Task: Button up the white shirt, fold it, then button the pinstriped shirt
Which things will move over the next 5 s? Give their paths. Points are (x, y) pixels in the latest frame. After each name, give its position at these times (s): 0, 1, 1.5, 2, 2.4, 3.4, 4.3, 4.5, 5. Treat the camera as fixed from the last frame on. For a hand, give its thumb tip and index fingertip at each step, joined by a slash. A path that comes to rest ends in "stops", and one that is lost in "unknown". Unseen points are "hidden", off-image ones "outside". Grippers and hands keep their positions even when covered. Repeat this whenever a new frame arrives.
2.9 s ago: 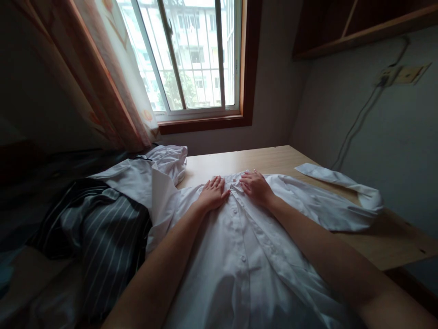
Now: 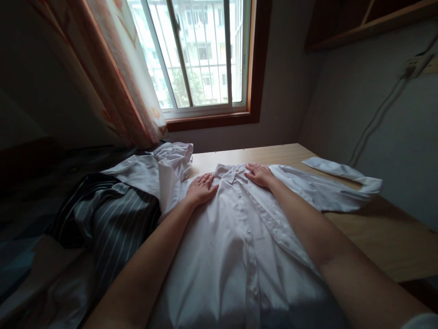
left hand: (218, 185)/(214, 176) (228, 185)/(234, 179) (237, 193)/(241, 182) (238, 193)/(243, 187) (237, 192)/(240, 185) (240, 197)/(238, 196) (240, 195)/(238, 200) stops
right hand: (244, 174)/(245, 166) (240, 187)/(243, 177) (243, 187)/(243, 179) (262, 177)/(264, 171) (259, 174)/(256, 174) (242, 192)/(243, 194) (243, 197)/(246, 198) stops

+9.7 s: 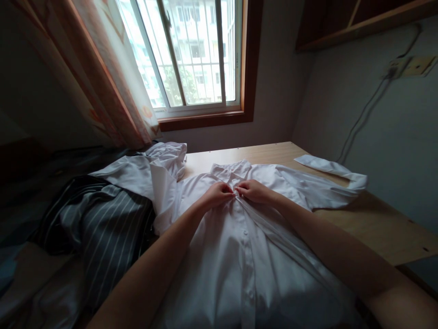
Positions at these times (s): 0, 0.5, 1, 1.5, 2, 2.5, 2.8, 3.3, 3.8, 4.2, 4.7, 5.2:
white button-up shirt: (246, 232) (246, 232) (243, 226) (241, 217) stops
left hand: (235, 194)/(231, 197) (237, 193)/(240, 183) (234, 190)/(235, 181) (233, 182)/(235, 171) (225, 180)/(225, 172) (224, 180)/(230, 169) (233, 183)/(235, 177) (230, 179)/(234, 173) (230, 181)/(231, 175) (228, 182)/(232, 176) (226, 182)/(232, 183) (225, 180)/(226, 173)
right hand: (237, 190)/(239, 197) (246, 180)/(248, 185) (245, 179)/(248, 173) (243, 172)/(246, 166) (244, 172)/(246, 167) (240, 177)/(233, 176) (238, 180)/(230, 180) (241, 179)/(237, 182) (240, 179)/(233, 179) (242, 179)/(235, 182) (239, 177)/(234, 175) (239, 178)/(235, 174)

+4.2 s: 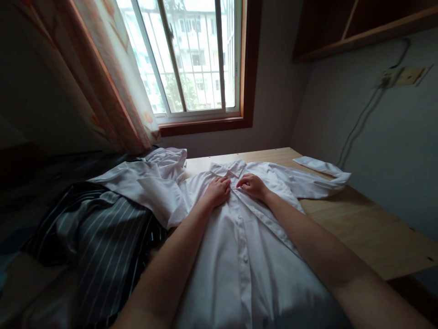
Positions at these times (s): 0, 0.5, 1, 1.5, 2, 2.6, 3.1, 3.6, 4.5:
left hand: (228, 188)/(233, 182) (226, 188)/(233, 188) (225, 185)/(226, 178) (225, 182)/(225, 175) (227, 176)/(222, 170) (226, 176)/(223, 171) (230, 176)/(222, 170) stops
right hand: (243, 184)/(235, 187) (240, 182)/(235, 180) (239, 183)/(235, 179) (236, 183)/(234, 176) (235, 184)/(234, 177) (233, 168)/(236, 164) (232, 170)/(236, 165) (253, 171)/(257, 165) (264, 173)/(263, 168)

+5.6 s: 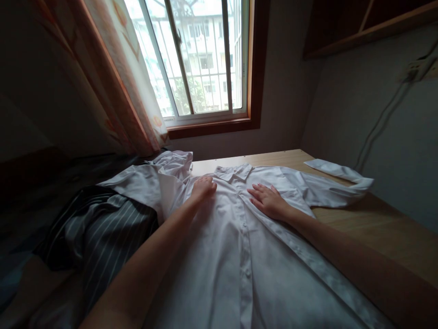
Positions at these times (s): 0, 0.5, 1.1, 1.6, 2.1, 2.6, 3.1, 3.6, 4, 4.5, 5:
white button-up shirt: (244, 231) (245, 232) (245, 232) (247, 235) (249, 243) stops
left hand: (213, 185)/(212, 183) (215, 183)/(212, 178) (231, 215)/(231, 199) (227, 262)/(242, 247) (245, 224)/(247, 216) (250, 233)/(248, 215) (238, 227)/(244, 228) (245, 229)/(247, 229) (249, 232)/(246, 229) (248, 228)/(247, 230) (246, 227)/(246, 230)

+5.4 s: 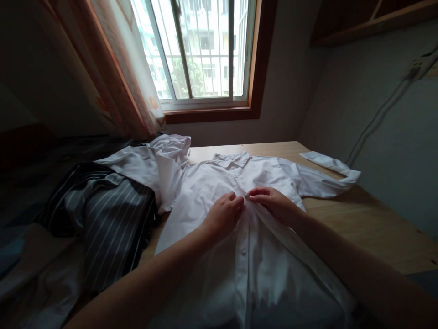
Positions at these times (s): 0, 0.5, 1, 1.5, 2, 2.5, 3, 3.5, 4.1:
right hand: (249, 200)/(246, 198) (247, 204)/(244, 203) (247, 205)/(243, 205) (247, 207)/(243, 205) (246, 211)/(244, 205) (245, 207)/(243, 206) stops

